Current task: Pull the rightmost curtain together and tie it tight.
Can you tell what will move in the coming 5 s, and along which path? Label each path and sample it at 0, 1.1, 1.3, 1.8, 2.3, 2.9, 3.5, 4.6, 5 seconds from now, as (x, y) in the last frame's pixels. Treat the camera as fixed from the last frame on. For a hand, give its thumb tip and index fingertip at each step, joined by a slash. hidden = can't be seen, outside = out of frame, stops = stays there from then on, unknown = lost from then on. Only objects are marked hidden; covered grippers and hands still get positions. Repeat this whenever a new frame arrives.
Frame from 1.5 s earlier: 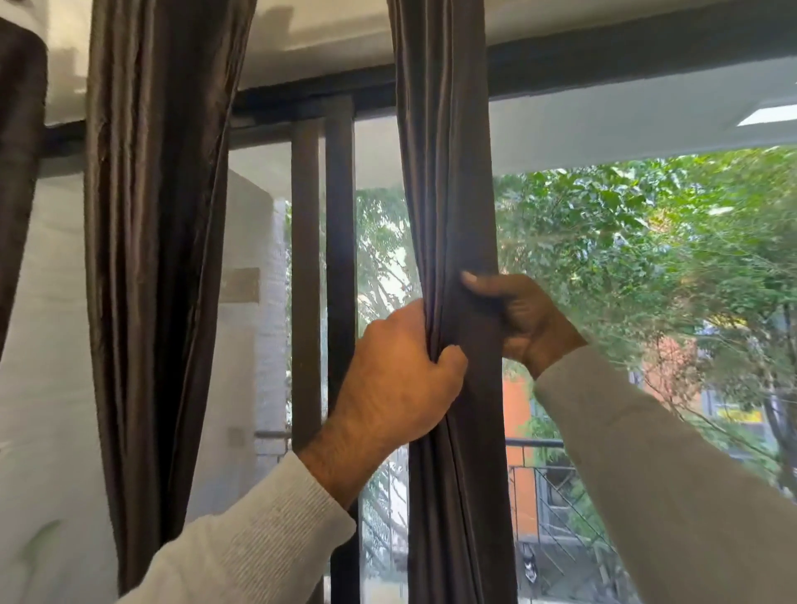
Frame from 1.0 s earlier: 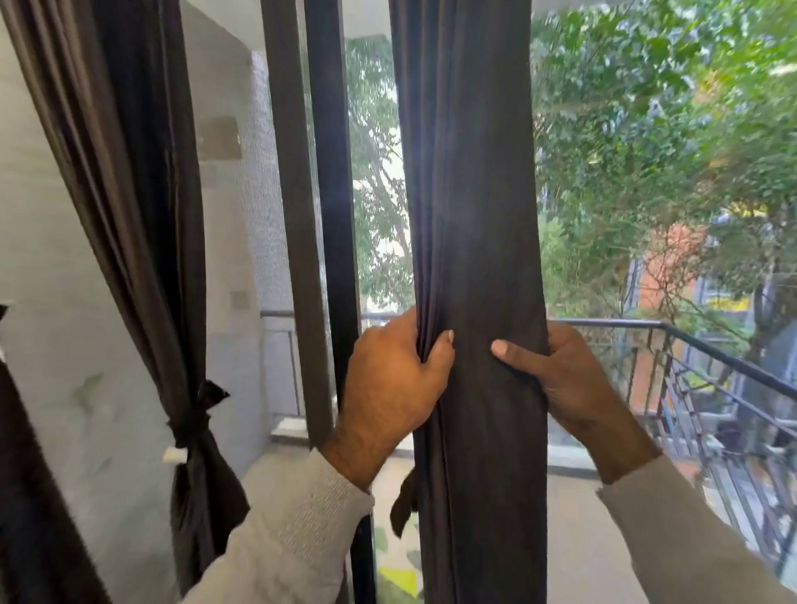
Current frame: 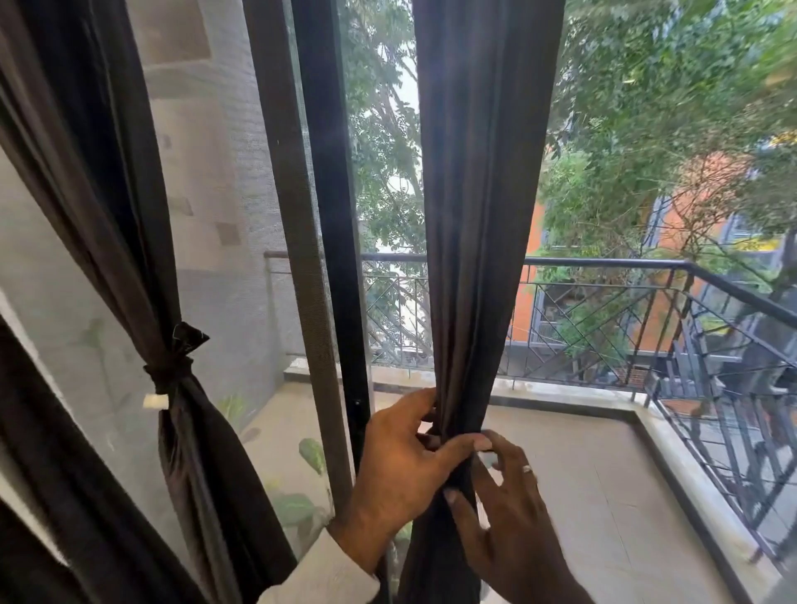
dark brown curtain: (476, 286) (458, 299) (460, 297) (464, 307) (457, 303) (453, 291) (445, 303) (440, 305) (446, 300)
left hand: (482, 430)/(462, 400) (455, 419)/(451, 405) (459, 425)/(450, 396) (440, 447)/(430, 444) (443, 430)/(447, 406) (439, 424)/(450, 420) (435, 443)/(428, 446) (460, 406)/(457, 392) (470, 394)/(474, 395)
right hand: (455, 492)/(456, 444) (469, 463)/(472, 445) (473, 451)/(472, 438) (459, 452)/(475, 432) (463, 458)/(471, 447) (471, 448)/(482, 462) (482, 455)/(475, 461) (500, 453)/(484, 438) (503, 404)/(501, 408)

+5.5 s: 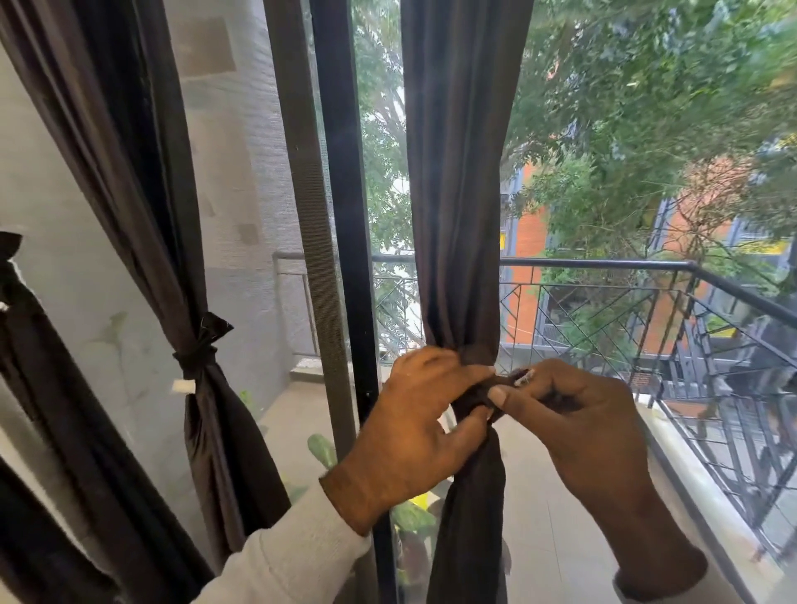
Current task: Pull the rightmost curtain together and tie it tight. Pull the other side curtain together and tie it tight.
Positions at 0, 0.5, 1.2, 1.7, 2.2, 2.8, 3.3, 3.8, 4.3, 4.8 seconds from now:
dark brown curtain: (458, 286) (480, 299) (486, 315) (482, 301) (463, 324) (465, 351) (452, 356) (481, 364) hidden hidden
left hand: (483, 404)/(491, 365) (474, 408)/(474, 365) (486, 425)/(483, 390) (494, 430)/(486, 420) (449, 467)/(453, 455) (441, 514)/(443, 504) (422, 510)/(426, 496) (498, 509)/(494, 496) outside outside
right hand: (497, 391)/(512, 407) (498, 396)/(501, 398) (499, 394)/(518, 410) (496, 385)/(512, 403) (492, 433)/(498, 396) (491, 424)/(510, 389) (474, 405)/(493, 379) (545, 481)/(560, 474) outside unknown

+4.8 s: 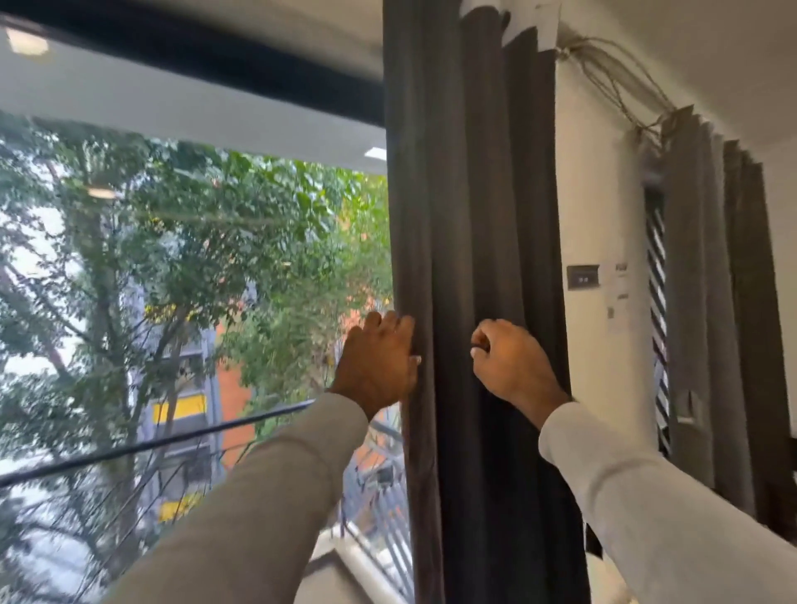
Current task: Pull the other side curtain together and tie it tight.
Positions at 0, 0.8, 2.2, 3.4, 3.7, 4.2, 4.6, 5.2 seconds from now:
dark brown curtain: (486, 305) (479, 209) (388, 200) (399, 186) (399, 187) (408, 187) (345, 183) (366, 180)
left hand: (417, 364)/(405, 333) (407, 143)/(415, 116) (297, 137)/(310, 115) (327, 143)/(344, 123) (336, 146)/(355, 130) (328, 129)/(323, 142) (315, 149)/(329, 125) (318, 151)/(314, 130)
right hand: (474, 350)/(475, 347) (466, 150)/(465, 156) (288, 60)/(295, 72) (320, 65)/(329, 83) (318, 74)/(330, 89) (429, 87)/(449, 81) (307, 48)/(309, 45) (377, 57)/(410, 32)

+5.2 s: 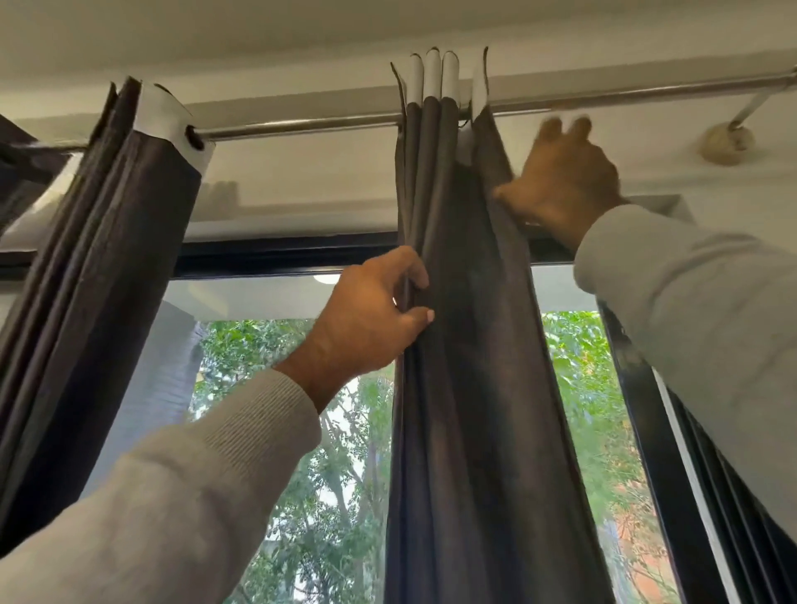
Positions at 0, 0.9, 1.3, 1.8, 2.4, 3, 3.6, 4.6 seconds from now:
dark brown curtain: (473, 336) (445, 372) (448, 413) (453, 469) outside outside outside outside
left hand: (431, 308)/(421, 287) (478, 309)/(457, 324) (458, 361)/(428, 340) (485, 533)/(471, 517) outside outside outside outside
right hand: (507, 189)/(547, 149) (445, 238)/(444, 230) (459, 288)/(451, 272) (481, 545)/(485, 514) outside outside outside unknown

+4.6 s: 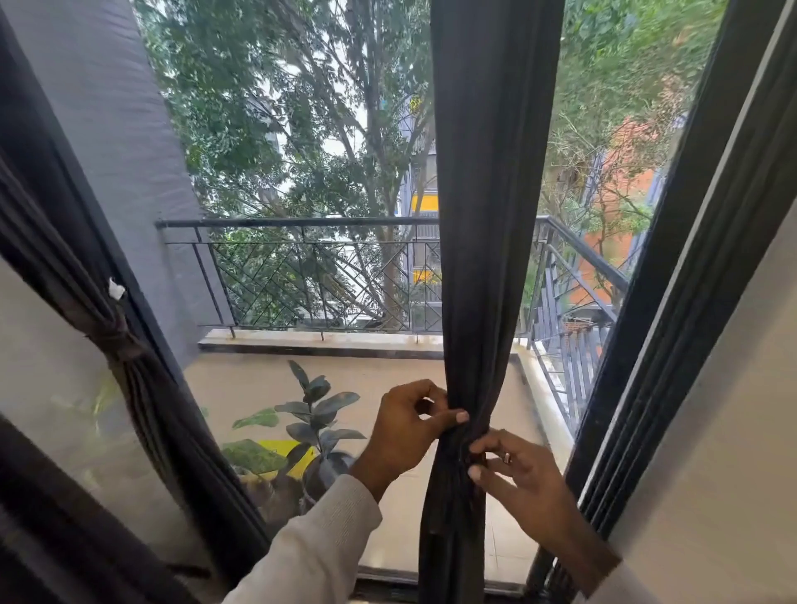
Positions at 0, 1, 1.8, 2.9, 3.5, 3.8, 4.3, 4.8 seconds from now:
dark brown curtain: (482, 293) (484, 293) (503, 299) (492, 305) (486, 301) (489, 288) (498, 293) (467, 295)
left hand: (464, 409)/(448, 413) (473, 425)/(454, 426) (493, 452)/(484, 406) (473, 453)/(478, 455) (483, 421)/(495, 416) (508, 391)/(502, 385) (507, 399)/(502, 389) (502, 414)/(516, 373)
right hand: (467, 470)/(473, 457) (495, 448)/(491, 450) (496, 466)/(480, 445) (496, 474)/(490, 449) (505, 468)/(505, 455) (517, 443)/(512, 430) (518, 413)/(523, 406) (521, 406)/(527, 409)

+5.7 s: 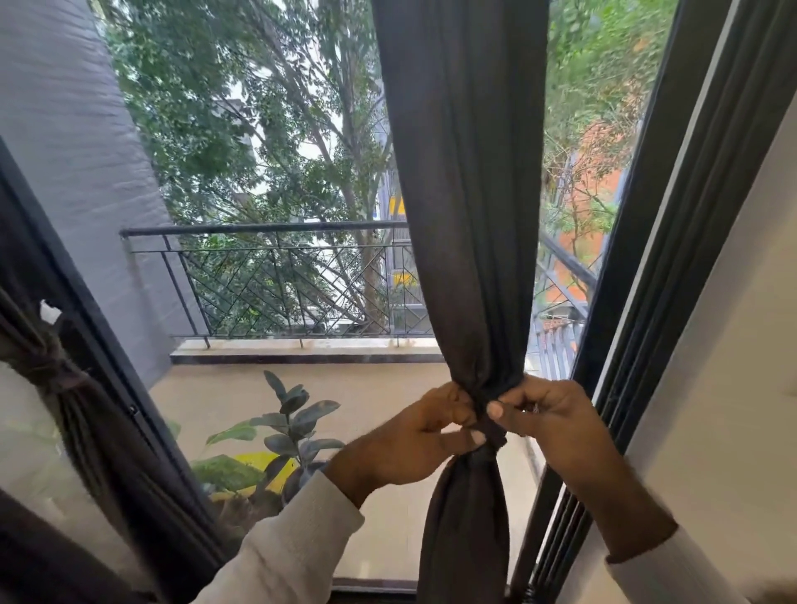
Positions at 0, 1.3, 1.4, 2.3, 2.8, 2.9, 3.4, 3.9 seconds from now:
dark brown curtain: (478, 299) (450, 365) (432, 391) (416, 419) (415, 432) (413, 436) (409, 438) (421, 427)
left hand: (481, 437)/(490, 438) (412, 580)/(417, 566) outside/(399, 596) outside outside outside outside outside
right hand: (487, 408)/(491, 411) (448, 537)/(443, 553) (429, 565)/(422, 581) (405, 570)/(396, 579) (404, 578)/(400, 590) (408, 567)/(404, 580) (411, 575)/(401, 589) outside

